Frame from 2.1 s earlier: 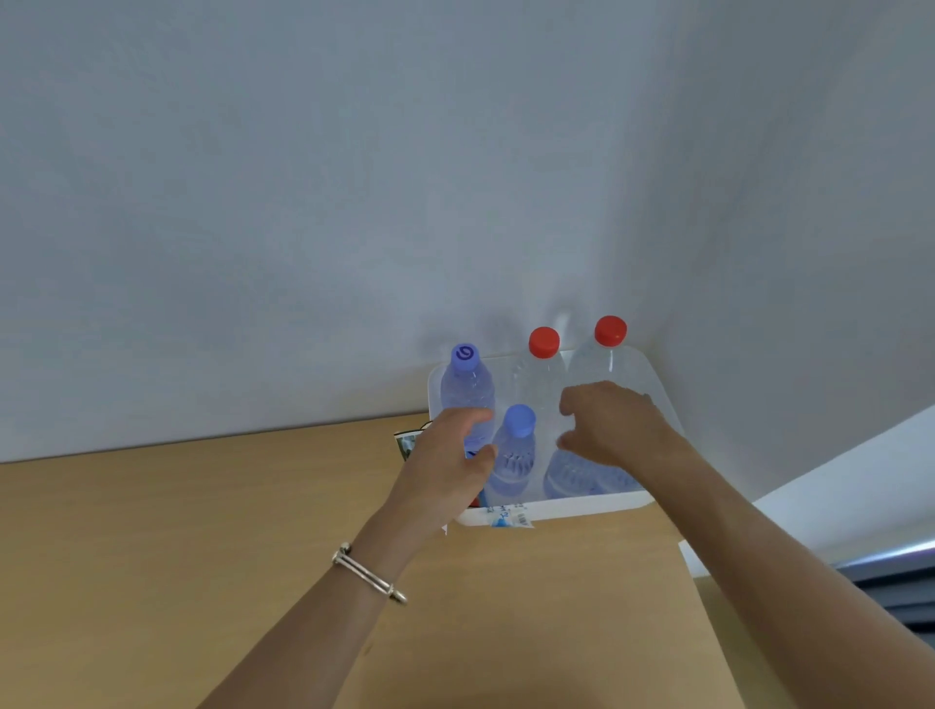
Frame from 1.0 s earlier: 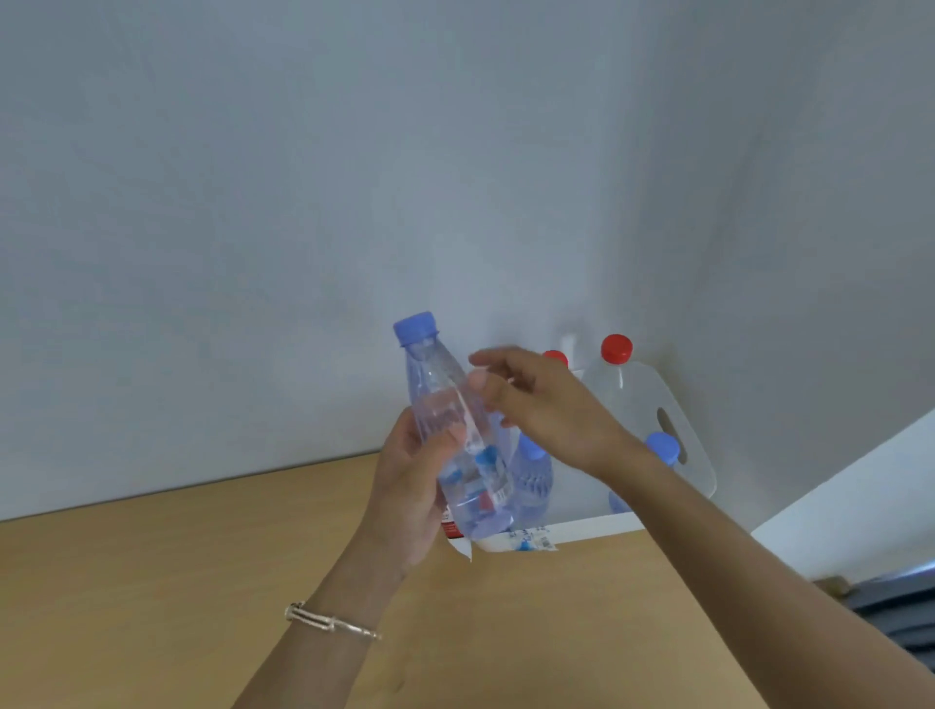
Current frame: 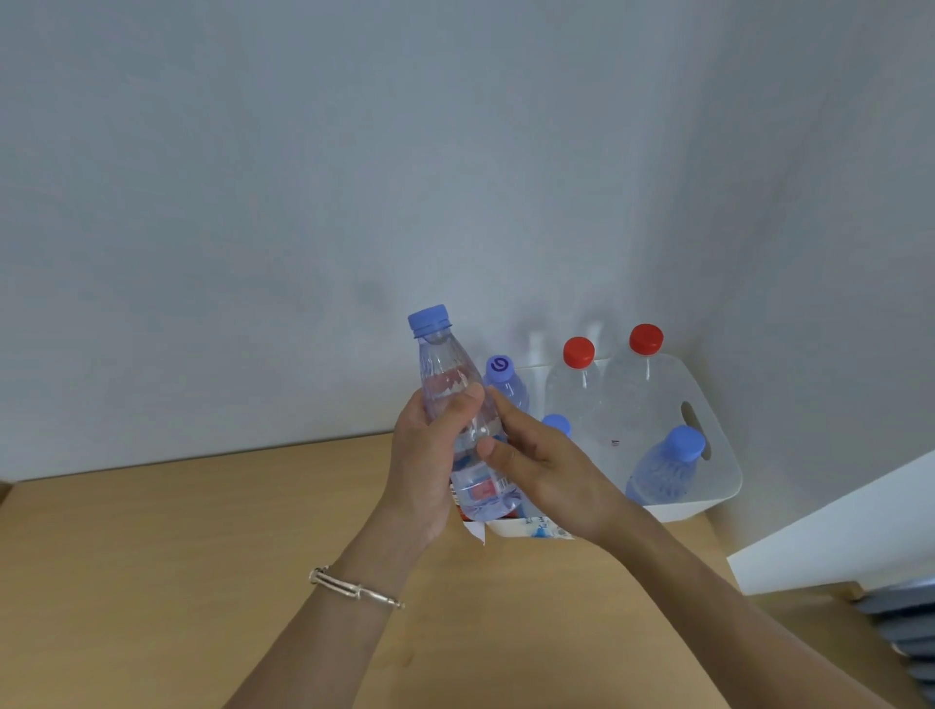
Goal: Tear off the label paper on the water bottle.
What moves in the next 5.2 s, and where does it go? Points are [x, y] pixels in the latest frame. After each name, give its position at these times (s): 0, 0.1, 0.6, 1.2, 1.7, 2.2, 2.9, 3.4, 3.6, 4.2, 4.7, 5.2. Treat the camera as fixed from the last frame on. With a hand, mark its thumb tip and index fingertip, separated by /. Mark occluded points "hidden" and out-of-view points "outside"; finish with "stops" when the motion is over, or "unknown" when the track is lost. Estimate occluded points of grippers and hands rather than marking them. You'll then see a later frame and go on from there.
small blue-capped water bottle: [463, 420] [463, 417] [437, 387] [415, 390] [416, 382] [407, 389] [400, 388] [396, 404] [418, 409] [505, 430] [674, 538] [640, 538]
clear and blue bottle label: [476, 458] [475, 457] [470, 442] [464, 445] [459, 436] [468, 435] [443, 413] [597, 379] [608, 444] [573, 519] [602, 558] [587, 542]
left hand: [477, 388]/[481, 384] [476, 388]/[480, 385] [469, 373]/[452, 368] [421, 367]/[433, 366] [436, 360]/[439, 363] [424, 356]/[441, 371] [438, 346]/[415, 353] [411, 370]/[403, 360] [435, 374]/[430, 366] [509, 391]/[503, 374] [576, 428]/[571, 395] [544, 420]/[533, 388]
right hand: [477, 434]/[457, 390] [480, 430]/[455, 392] [472, 438]/[480, 442] [490, 436]/[492, 451] [447, 439]/[438, 396] [485, 403]/[467, 444] [451, 402]/[427, 393] [621, 353]/[585, 360] [621, 433]/[606, 459] [585, 511]/[570, 508] [595, 572]/[578, 528] [589, 527]/[600, 531]

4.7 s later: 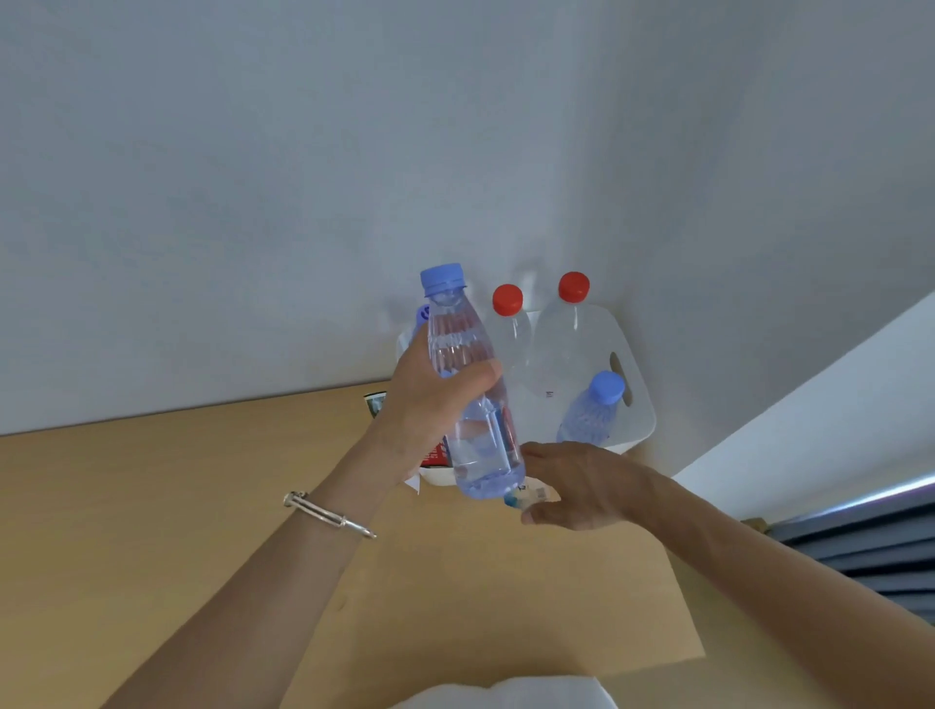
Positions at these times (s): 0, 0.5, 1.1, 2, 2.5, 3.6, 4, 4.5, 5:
small blue-capped water bottle: [469, 387] [459, 402] [463, 395] [523, 409] [515, 394] stops
small blue-capped water bottle: [592, 411] [592, 411] [592, 411] [592, 411] [592, 411] [439, 337] [394, 330] [377, 338] [365, 335]
clear and blue bottle label: [526, 497] [512, 482] [519, 469] stops
clear and blue bottle label: hidden hidden hidden hidden hidden [455, 386] [419, 375] [409, 387] [408, 375]
left hand: [494, 366]/[491, 334] [463, 359]/[454, 329] [488, 372]/[473, 338] [469, 399]/[461, 344] [481, 397]/[479, 340] [479, 330]/[460, 301] [441, 317]/[411, 296] [424, 324]/[385, 304] [404, 301]/[375, 296]
right hand: [519, 510]/[506, 471] [513, 467]/[527, 473] [507, 398]/[498, 406] [517, 398]/[534, 379] [556, 354]/[554, 347] [454, 232]/[455, 235] [411, 347]/[397, 312] [414, 358]/[406, 367] [437, 349]/[430, 366]

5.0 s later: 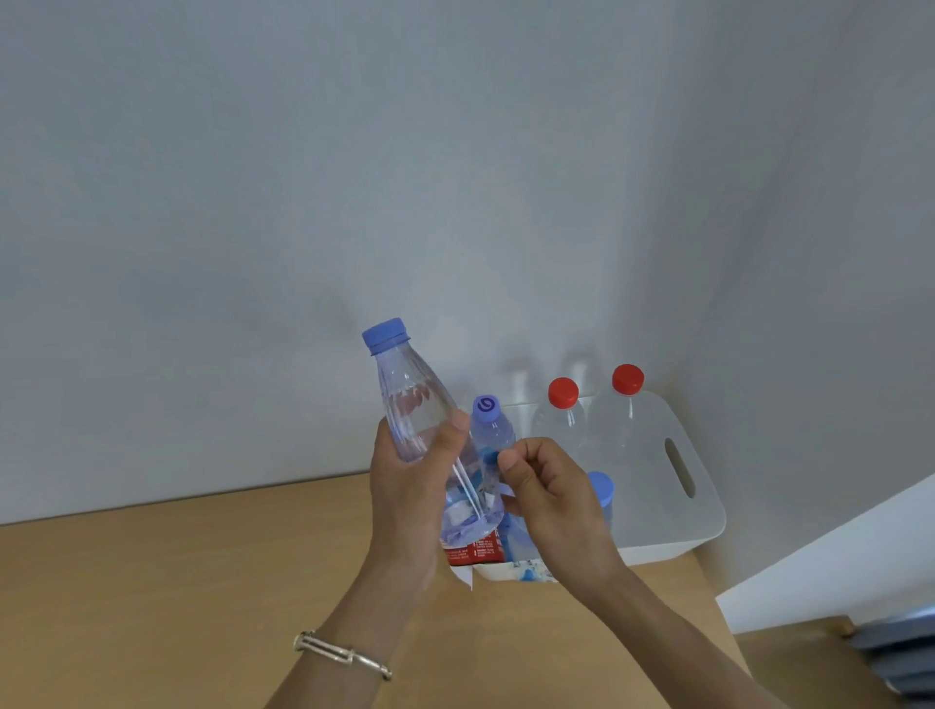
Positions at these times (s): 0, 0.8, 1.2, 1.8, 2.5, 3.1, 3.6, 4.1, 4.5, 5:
small blue-capped water bottle: [434, 439] [434, 438] [430, 430] [414, 423] [419, 437] [437, 433] [485, 452] [597, 470] [601, 488] [587, 500]
clear and blue bottle label: [476, 479] [467, 478] [467, 472] [480, 446] [472, 455] [534, 421] [655, 484] [641, 540] [642, 566] [644, 559]
left hand: [476, 412]/[444, 402] [466, 420]/[443, 405] [461, 410]/[435, 393] [435, 403]/[440, 391] [439, 404]/[428, 400] [440, 401]/[444, 396] [495, 426]/[496, 411] [627, 443]/[614, 419] [625, 463]/[613, 439] [604, 473]/[599, 452]
right hand: [502, 451]/[496, 468] [467, 476]/[457, 435] [485, 460]/[471, 461] [507, 420]/[489, 430] [508, 427]/[497, 442] [565, 393]/[544, 398] [672, 475]/[671, 488] [648, 537]/[646, 533] [647, 581]/[649, 572] [632, 585]/[630, 546]

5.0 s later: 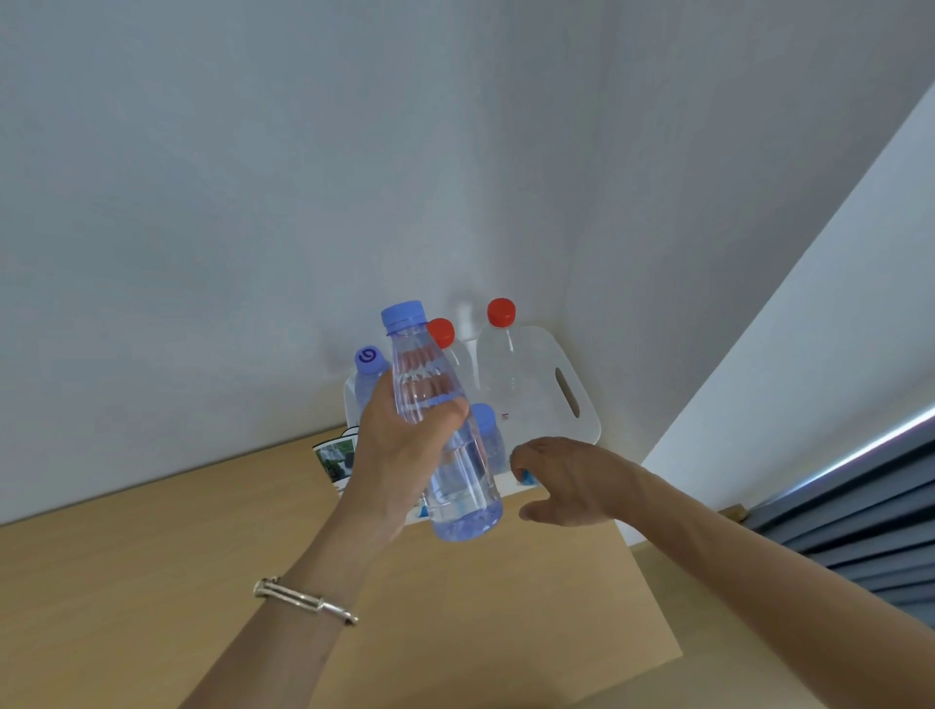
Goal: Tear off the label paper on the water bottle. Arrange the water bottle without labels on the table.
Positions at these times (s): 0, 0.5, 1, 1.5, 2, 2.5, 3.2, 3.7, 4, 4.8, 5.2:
small blue-capped water bottle: [440, 425] [435, 429] [452, 417] [473, 411] [476, 409] [530, 382] [518, 430] stops
left hand: [459, 399]/[453, 380] [458, 403]/[448, 381] [480, 396]/[469, 371] [501, 385]/[487, 365] [512, 404]/[497, 365] [465, 407]/[464, 360] [398, 440]/[405, 407] [315, 408]/[312, 373] [317, 331]/[315, 291] [3, 398]/outside [318, 409]/[324, 368]
right hand: [518, 503]/[517, 469] [522, 485]/[503, 458] [498, 510]/[502, 470] [534, 558]/[543, 522] [526, 391]/[512, 407] [514, 327]/[542, 312] [475, 367]/[479, 360] [344, 404]/[337, 396] [345, 344]/[347, 322] [73, 402]/[105, 347] [372, 425]/[404, 389]

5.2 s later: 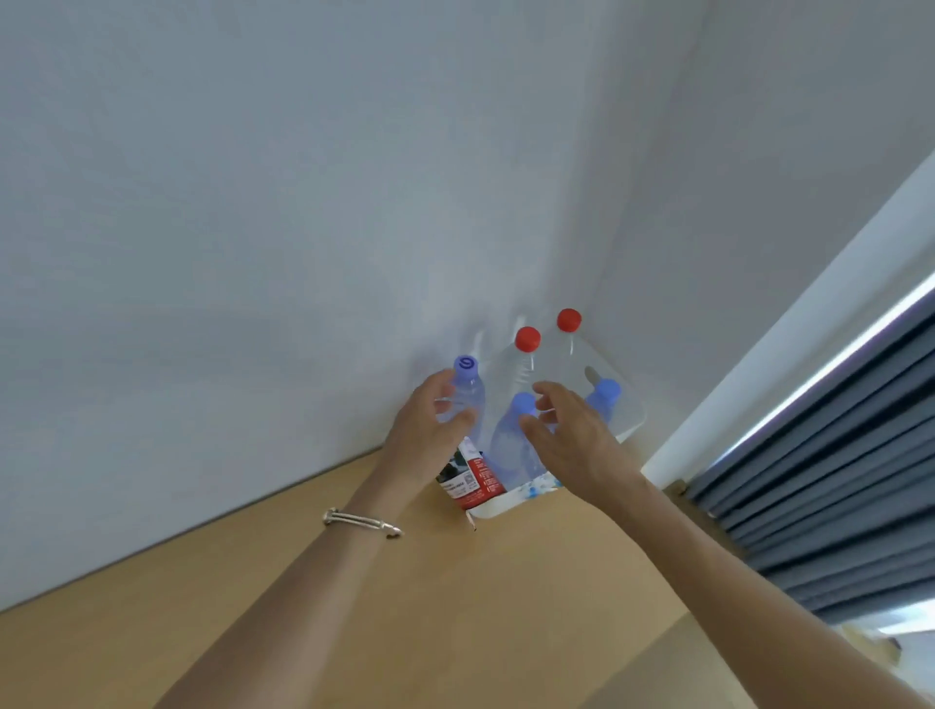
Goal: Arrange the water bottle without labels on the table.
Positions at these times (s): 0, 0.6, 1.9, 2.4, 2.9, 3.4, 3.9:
small blue-capped water bottle: [513, 437] [512, 438] [514, 397] [475, 180] [352, 177] outside outside
ribbed water bottle with logo on blue cap: [462, 405] [465, 409] [464, 381] [407, 226] [193, 242] outside outside
left hand: [472, 406]/[466, 371] [484, 391]/[440, 362] [485, 355]/[470, 342] [411, 104]/[406, 136] [152, 73]/[169, 120] outside outside
right hand: [524, 413]/[532, 383] [499, 427]/[518, 407] [490, 369]/[505, 348] [443, 115]/[448, 90] [303, 90]/[309, 69] outside outside

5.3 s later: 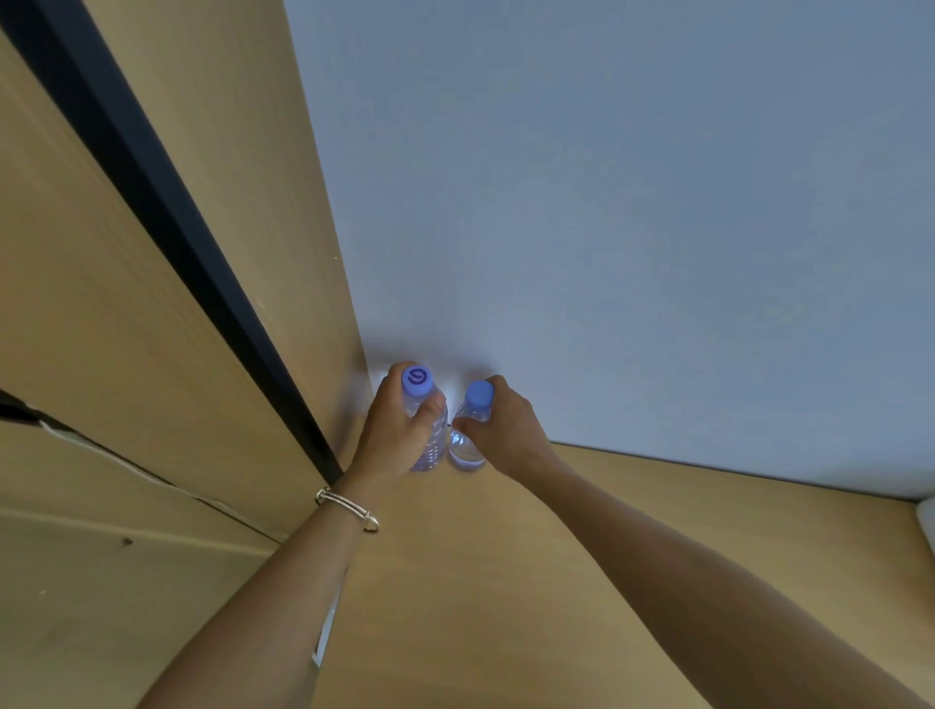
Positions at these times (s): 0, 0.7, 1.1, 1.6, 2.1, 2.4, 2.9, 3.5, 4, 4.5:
left hand: [439, 394]/[429, 377] [441, 378]/[402, 331] [688, 312]/[682, 297] outside outside outside outside outside outside outside
right hand: [458, 419]/[476, 398] [492, 433]/[504, 385] [681, 372]/[677, 339] outside outside outside outside outside outside outside

